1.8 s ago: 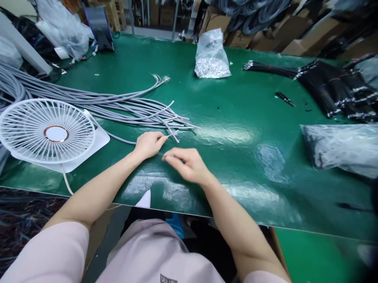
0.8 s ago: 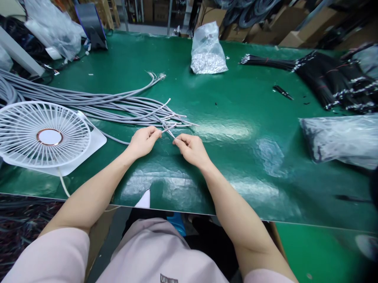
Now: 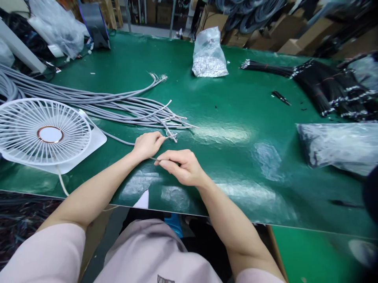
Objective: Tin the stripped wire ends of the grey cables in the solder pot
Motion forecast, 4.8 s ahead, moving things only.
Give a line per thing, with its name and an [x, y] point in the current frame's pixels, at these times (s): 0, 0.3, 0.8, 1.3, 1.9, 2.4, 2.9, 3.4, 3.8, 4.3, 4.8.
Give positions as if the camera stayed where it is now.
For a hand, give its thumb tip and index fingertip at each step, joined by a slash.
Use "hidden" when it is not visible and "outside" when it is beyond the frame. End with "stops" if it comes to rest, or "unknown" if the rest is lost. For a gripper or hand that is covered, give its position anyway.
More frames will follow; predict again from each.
single grey cable: [124, 142] [121, 141] [123, 135] [124, 134] [125, 134] [126, 139] [124, 140] [124, 139] [125, 137] [123, 139] [126, 141]
left hand: [165, 138]/[161, 144] [165, 136]/[162, 144] [166, 138]/[165, 140] [167, 140]/[165, 141] [168, 142]/[166, 143] [166, 145]/[163, 147] [164, 135]/[162, 138] [165, 136]/[163, 138] [167, 138]/[164, 140] [165, 140]/[164, 142] [169, 139]/[170, 138]
right hand: [165, 153]/[160, 160] [181, 142]/[180, 149] [187, 143]/[188, 151] [186, 145]/[187, 154] [180, 141]/[177, 145] [194, 129]/[189, 134] [177, 143]/[174, 148] [177, 143]/[173, 148] [174, 140]/[172, 145] [167, 146]/[166, 153] [172, 143]/[170, 150]

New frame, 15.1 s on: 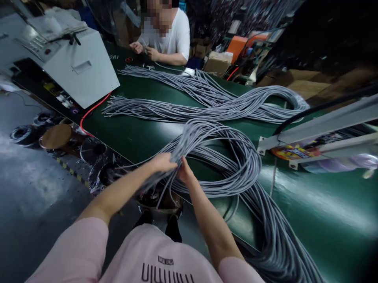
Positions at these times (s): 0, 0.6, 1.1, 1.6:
long bundle of grey cables: [213, 153] [202, 157] [206, 161] [217, 167]
left hand: [175, 166]/[171, 162] [156, 170]/[153, 164] [162, 158]/[161, 157] [197, 214]/[195, 206]
right hand: [180, 157]/[173, 160] [182, 163]/[175, 166] [190, 161]/[172, 162] [223, 181]/[196, 186]

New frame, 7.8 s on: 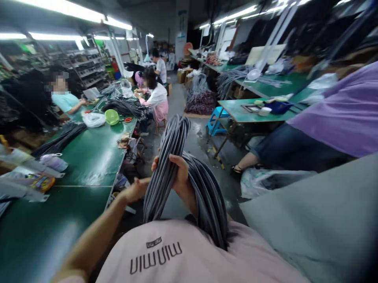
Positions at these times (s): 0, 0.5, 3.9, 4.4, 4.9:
long bundle of grey cables: [183, 173] [236, 135] [266, 53] [283, 60] [278, 61]
right hand: [169, 156]/[161, 156] [238, 123]/[226, 127] [251, 58]/[250, 61] [264, 60]/[263, 62] [265, 60]/[265, 60]

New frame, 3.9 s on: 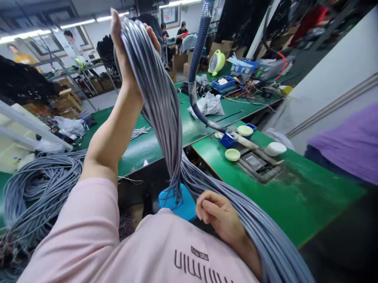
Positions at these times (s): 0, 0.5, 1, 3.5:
long bundle of grey cables: [174, 149] [157, 125] [158, 131] hidden
right hand: [201, 201]/[199, 206] [153, 154]/[152, 158] [146, 152]/[145, 153] unknown

